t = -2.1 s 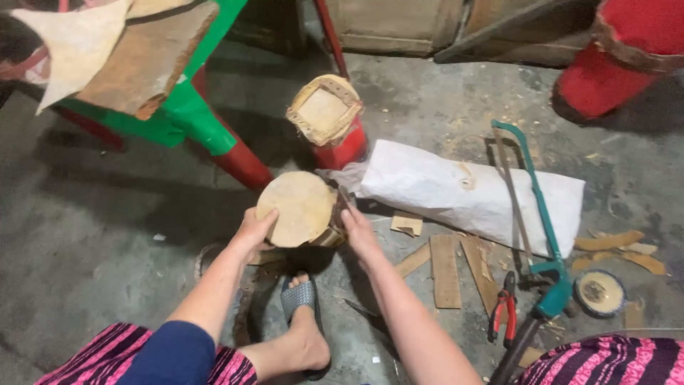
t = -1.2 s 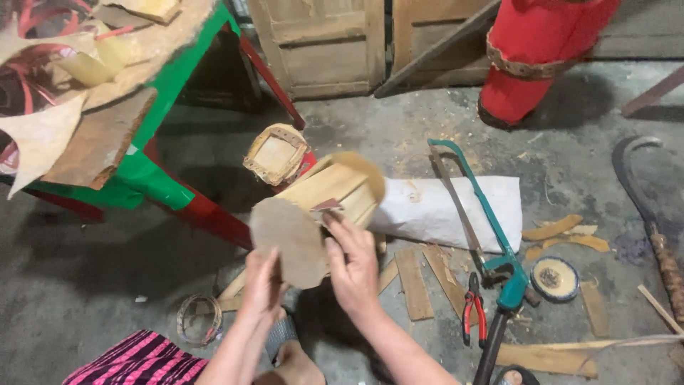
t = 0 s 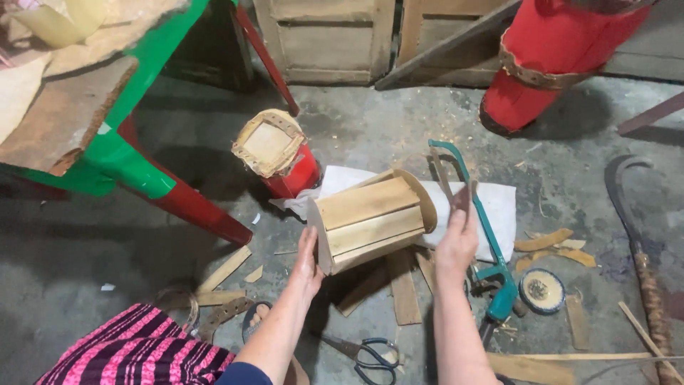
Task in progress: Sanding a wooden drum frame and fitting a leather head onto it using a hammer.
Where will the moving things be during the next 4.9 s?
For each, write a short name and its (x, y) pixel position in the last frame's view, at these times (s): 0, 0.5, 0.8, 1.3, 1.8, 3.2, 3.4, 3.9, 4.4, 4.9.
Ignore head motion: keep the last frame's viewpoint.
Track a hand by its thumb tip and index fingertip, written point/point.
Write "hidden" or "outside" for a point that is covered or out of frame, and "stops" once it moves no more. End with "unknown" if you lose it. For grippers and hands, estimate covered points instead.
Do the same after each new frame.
wooden slat drum frame with leather heads: (369, 221) (358, 234) (330, 253) (344, 284) (345, 286) (349, 272) (352, 272) (362, 276) (370, 285) (364, 283)
small piece of sandpaper: (461, 199) (429, 218) (403, 239) (402, 291) hidden (405, 298) (409, 290) (420, 269) (425, 262) (438, 261)
left hand: (313, 224)/(304, 229) (300, 228)/(302, 230) (262, 246)/(270, 247) (291, 264)/(283, 262) (295, 265)/(282, 261) (288, 270)/(309, 279) (295, 274)/(317, 285) (318, 280)/(317, 258) (355, 295)/(326, 254) (328, 272)/(312, 257)
right hand: (461, 212)/(461, 199) (435, 228)/(430, 219) (414, 242)/(409, 237) (412, 284)/(414, 285) (403, 275)/(405, 266) (405, 282)/(401, 276) (407, 279)/(404, 277) (416, 272)/(418, 269) (427, 263)/(429, 262) (446, 267)/(446, 262)

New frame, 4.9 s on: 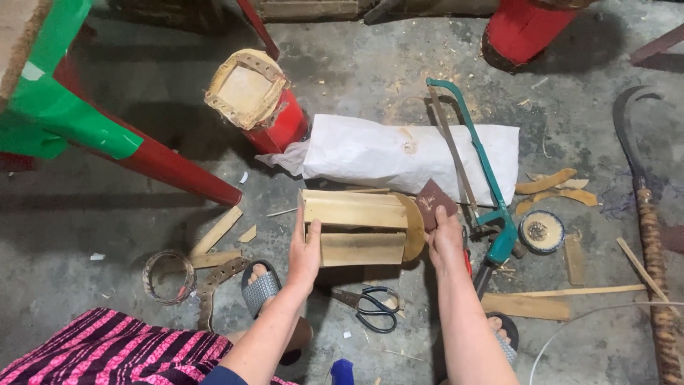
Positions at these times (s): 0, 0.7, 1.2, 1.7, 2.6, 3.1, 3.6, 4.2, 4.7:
wooden slat drum frame with leather heads: (358, 228) (345, 227) (335, 230) (330, 226) (344, 211) (322, 212) (314, 215) stops
small piece of sandpaper: (434, 203) (421, 197) (417, 210) hidden hidden hidden (384, 230) stops
left hand: (319, 218)/(302, 206) (321, 227)/(294, 214) (303, 232)/(286, 226) (300, 243)/(296, 237) (331, 237)/(314, 232) (303, 244)/(286, 232) (320, 258)/(275, 219) (309, 269)/(278, 222) (310, 270)/(277, 224)
right hand: (443, 208)/(442, 204) (431, 201)/(427, 195) (405, 221)/(419, 207) (376, 215)/(370, 197) (351, 205)/(340, 191) (322, 213)/(312, 202) (302, 233)/(301, 223) (298, 245)/(297, 235) (296, 244)/(296, 235)

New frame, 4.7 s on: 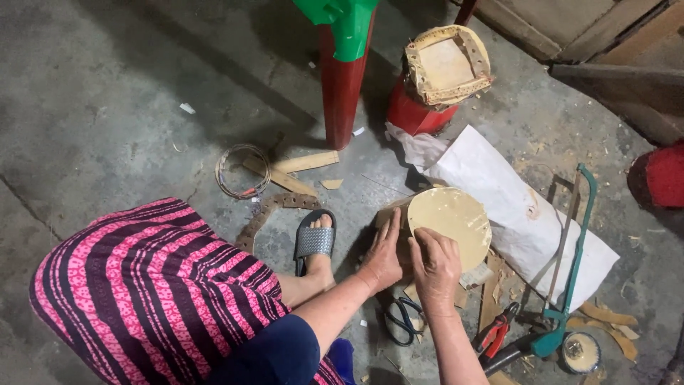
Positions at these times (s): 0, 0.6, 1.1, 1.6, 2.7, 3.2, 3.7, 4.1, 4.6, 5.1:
left hand: (396, 265)/(398, 208) (396, 265)/(398, 208) (391, 226)/(412, 213) (402, 222)/(409, 218) (405, 231)/(407, 222) (405, 232)/(407, 222) (402, 236)/(404, 216) (402, 237)/(407, 211) (407, 241)/(406, 208) (407, 239)/(408, 207)

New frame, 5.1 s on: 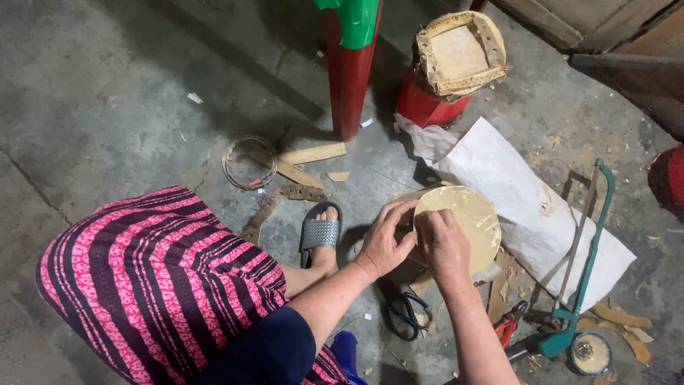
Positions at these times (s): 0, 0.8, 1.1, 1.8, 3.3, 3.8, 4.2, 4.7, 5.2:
claw hammer with dark handle: (520, 350) (520, 350) (520, 350) (520, 350) (488, 369) outside outside (497, 317) (443, 294)
left hand: (414, 235)/(416, 202) (411, 229)/(415, 214) (415, 227)/(415, 216) (404, 226)/(406, 221) (406, 226)/(406, 221) (409, 227)/(414, 225) (416, 232)/(419, 229) (412, 231)/(418, 224) (411, 232)/(418, 220)
right hand: (421, 226)/(419, 223) (415, 229)/(416, 225) (418, 228)/(420, 221) (478, 245)/(478, 237) (499, 346)/(504, 354) (517, 368)/(504, 372) (496, 358)/(497, 368) (469, 318)/(475, 299) (425, 288)/(431, 297)

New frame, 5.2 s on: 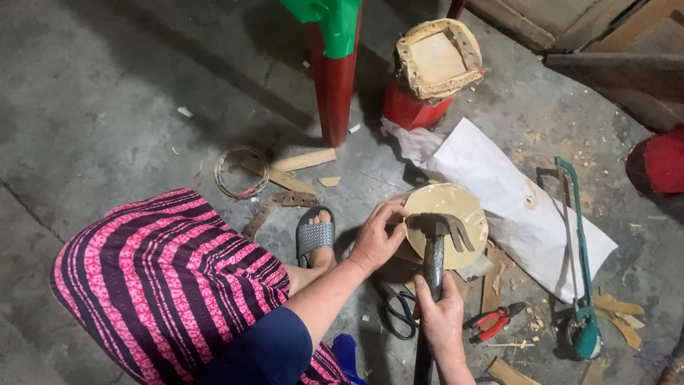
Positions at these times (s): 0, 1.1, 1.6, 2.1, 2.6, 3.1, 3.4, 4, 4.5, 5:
claw hammer with dark handle: (432, 280) (428, 277) (433, 272) (425, 271) (434, 267) (429, 267) (430, 267) (445, 263) (485, 269) (469, 271)
left hand: (400, 226)/(406, 214) (398, 224)/(402, 206) (400, 226)/(403, 205) (400, 226)/(403, 200) (400, 230)/(402, 201) (399, 232)/(402, 197) (408, 230)/(409, 197) (400, 227)/(397, 203) (394, 220)/(396, 218) (399, 218)/(398, 220)
right hand: (417, 279)/(423, 288) (412, 276)/(418, 281) (420, 272)/(425, 277) (410, 275)/(416, 271) (421, 263)/(425, 267) (414, 267)/(420, 271) (415, 267)/(422, 273) (434, 259)/(439, 271) (478, 255)/(483, 260) (455, 257)/(464, 261)

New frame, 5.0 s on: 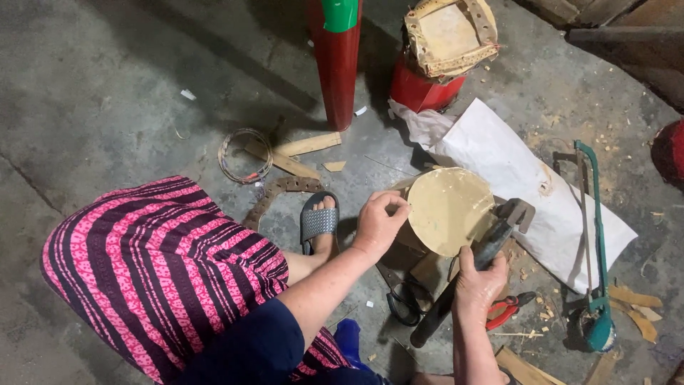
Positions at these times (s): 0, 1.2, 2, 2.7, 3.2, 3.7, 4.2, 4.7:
claw hammer with dark handle: (480, 263) (476, 260) (466, 263) (441, 259) (436, 260) (444, 260) (441, 259) (451, 260)
right hand: (466, 248)/(476, 252) (462, 247)/(475, 252) (456, 265)/(469, 237) (427, 263)/(455, 233) (422, 263)/(450, 234) (430, 264)/(458, 235) (427, 260)/(455, 232) (438, 259)/(464, 234)

